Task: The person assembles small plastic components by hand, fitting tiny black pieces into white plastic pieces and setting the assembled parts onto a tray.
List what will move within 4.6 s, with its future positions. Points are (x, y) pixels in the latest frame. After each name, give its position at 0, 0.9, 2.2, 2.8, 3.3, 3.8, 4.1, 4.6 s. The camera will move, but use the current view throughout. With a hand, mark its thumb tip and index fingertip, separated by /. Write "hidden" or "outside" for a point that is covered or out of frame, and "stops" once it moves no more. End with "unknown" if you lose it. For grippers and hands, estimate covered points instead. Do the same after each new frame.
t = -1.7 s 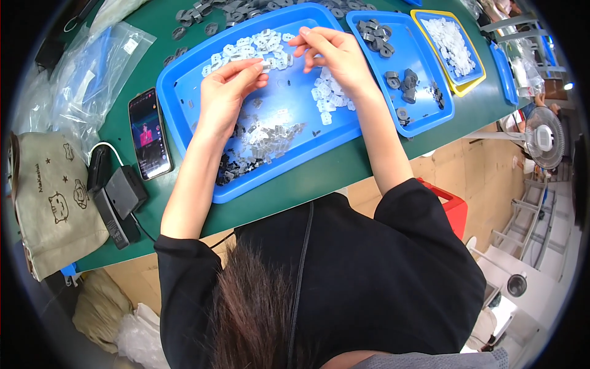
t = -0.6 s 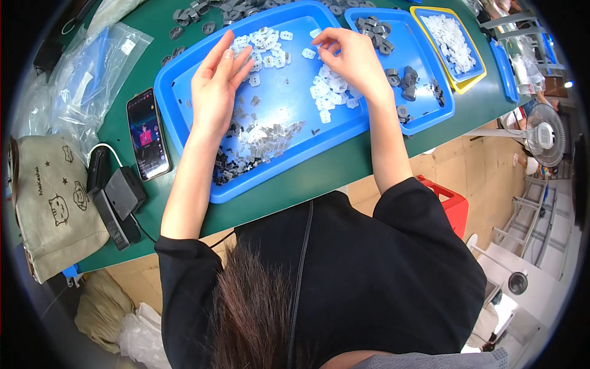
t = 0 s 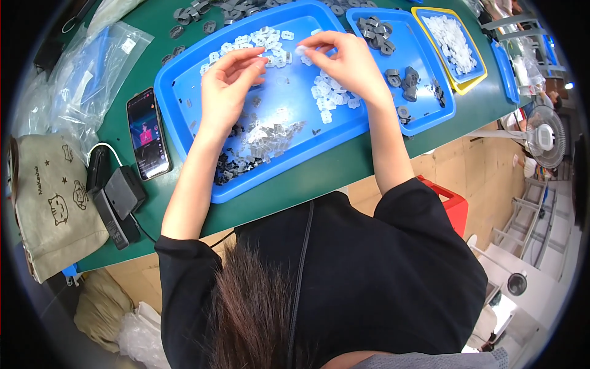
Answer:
white plastic piece: (301, 51) (256, 61) (270, 56) (272, 63) (264, 66) (274, 72) (267, 82) (264, 65)
left hand: (261, 63)/(263, 50) (256, 63)/(257, 48) (266, 66)/(265, 55) (267, 68)/(266, 61) (262, 71)/(258, 66) (204, 78)/(171, 65) (162, 91)/(111, 96) (261, 76)/(261, 63)
right hand: (310, 56)/(305, 44) (289, 72)/(293, 66) (280, 62)/(278, 48) (274, 65)/(265, 48) (270, 72)/(261, 52) (277, 79)/(260, 63) (273, 86)/(255, 69) (271, 71)/(268, 54)

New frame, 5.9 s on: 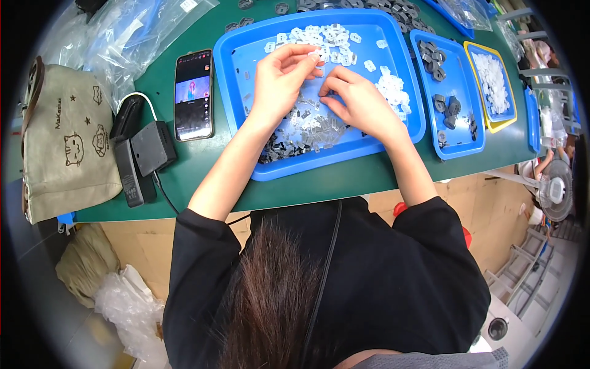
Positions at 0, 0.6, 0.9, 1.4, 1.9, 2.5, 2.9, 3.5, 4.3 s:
white plastic piece: (315, 56) (326, 63) (328, 64) (325, 65) (326, 64) (328, 68) (326, 65) (325, 68) (323, 70)
tiny black insert: hidden (335, 67) (334, 67) (331, 67) (331, 66) (330, 70) (328, 67) (324, 71) (325, 74)
left hand: (315, 57)/(317, 50) (327, 71)/(327, 53) (327, 74)/(328, 57) (328, 73)/(330, 55) (326, 73)/(329, 56) (327, 75)/(336, 62) (324, 70)/(330, 57) (319, 70)/(321, 62) (322, 79)/(319, 70)
right hand: (329, 100)/(329, 94) (346, 70)/(342, 55) (342, 73)/(340, 58) (343, 72)/(339, 63) (342, 73)/(339, 64) (339, 74)/(340, 65) (337, 74)/(335, 63) (334, 73)/(330, 64) (331, 80)/(329, 65)

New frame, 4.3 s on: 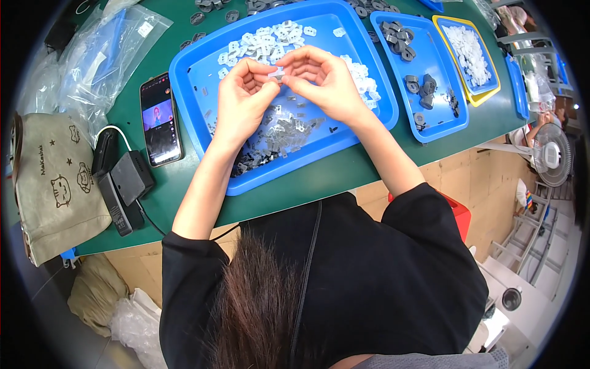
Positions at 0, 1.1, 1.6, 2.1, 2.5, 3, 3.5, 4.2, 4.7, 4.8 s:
white plastic piece: (277, 73) (260, 60) hidden hidden hidden hidden hidden hidden hidden hidden
white plastic piece: hidden (328, 56) (307, 53) (256, 54) (252, 53) (274, 61) (281, 68) (291, 78) (285, 74) (282, 72)
left hand: (277, 82)/(273, 73) (257, 61)/(258, 57) (254, 58)/(252, 42) (259, 61)/(256, 45) (244, 54)/(254, 45) (266, 66)/(269, 58) (274, 71)/(278, 62) (283, 79)/(289, 73) (284, 78)/(286, 71) (282, 76)/(283, 70)
right hand: (285, 82)/(281, 66) (330, 57)/(330, 43) (312, 59)/(307, 49) (275, 110)/(272, 100) (275, 113)/(275, 109) (298, 70)/(293, 60) (295, 74)/(293, 65) (295, 81)/(292, 70) (295, 78)/(295, 66) (293, 77)/(291, 64)

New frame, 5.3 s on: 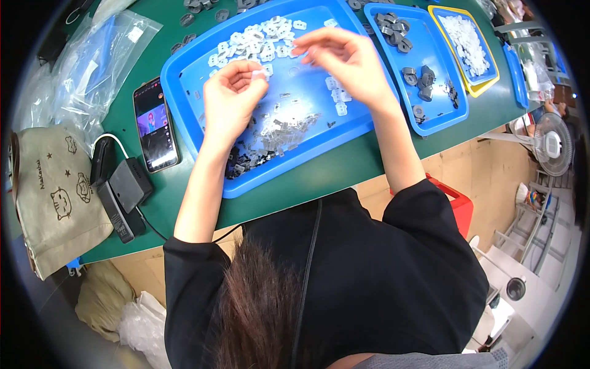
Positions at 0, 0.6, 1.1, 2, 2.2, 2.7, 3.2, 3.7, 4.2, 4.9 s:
white plastic piece: (257, 74) (248, 64) (264, 58) (277, 64) (278, 70) (288, 75) (279, 77) (278, 68) stops
tiny black insert: hidden hidden hidden (284, 61) (281, 70) stops
left hand: (266, 75)/(263, 70) (246, 62)/(250, 57) (262, 68)/(260, 49) (276, 76)/(275, 55) (277, 79)/(279, 59) (282, 80)/(287, 67) (272, 79)/(275, 70) (270, 71)/(273, 61) stops
right hand: (315, 51)/(302, 42) (333, 52)/(328, 44) (294, 87)/(291, 79) (294, 68)/(291, 60) (289, 75)/(293, 70) (293, 76)/(295, 63) (281, 80)/(281, 69) (287, 71)/(285, 68) (281, 77)/(284, 72) (286, 68)/(280, 68)

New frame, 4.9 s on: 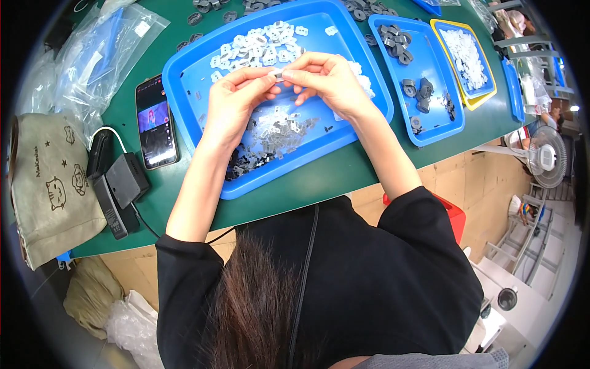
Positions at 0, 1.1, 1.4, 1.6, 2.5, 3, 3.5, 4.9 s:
white plastic piece: (278, 75) (259, 67) hidden hidden hidden hidden hidden hidden
white plastic piece: hidden (338, 61) (318, 47) (282, 75) (256, 53) (275, 66) (276, 68) (261, 66)
left hand: (270, 76)/(275, 70) (249, 69)/(249, 60) (253, 62)/(245, 40) (281, 83)/(279, 59) (249, 60)/(252, 47) (266, 71)/(269, 63) (270, 74)/(271, 66) (258, 68)/(258, 62)
right hand: (289, 74)/(283, 74) (336, 63)/(337, 56) (322, 55)/(319, 46) (291, 71)/(293, 62) (265, 108)/(266, 102) (298, 69)/(293, 61) (291, 77)/(289, 68) (297, 99)/(297, 92)

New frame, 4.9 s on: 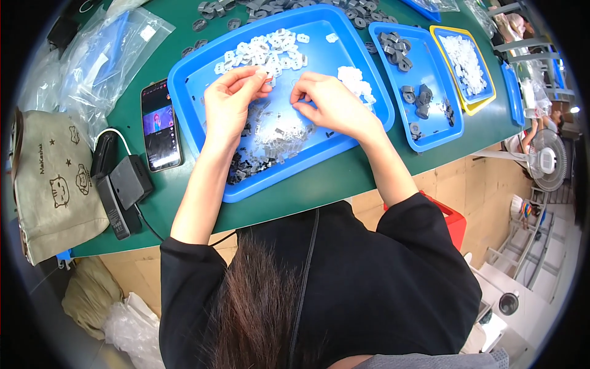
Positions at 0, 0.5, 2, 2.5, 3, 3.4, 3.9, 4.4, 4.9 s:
white plastic piece: (265, 72) (278, 74) (280, 84) (283, 85) (283, 78) (285, 82) (284, 80) hidden hidden
tiny black insert: hidden (303, 59) (280, 87) (284, 88) (284, 79) (286, 83) (285, 79) hidden hidden
left hand: (262, 74)/(262, 68) (273, 79)/(273, 68) (276, 84)/(277, 77) (279, 88)/(279, 80) (274, 80)/(276, 74) (276, 83)/(282, 77) (274, 79)/(282, 74) (272, 78)/(278, 73) unknown
right hand: (299, 105)/(299, 98) (309, 63)/(300, 61) (288, 89)/(287, 76) (289, 91)/(293, 75) (294, 79)/(286, 68) unknown

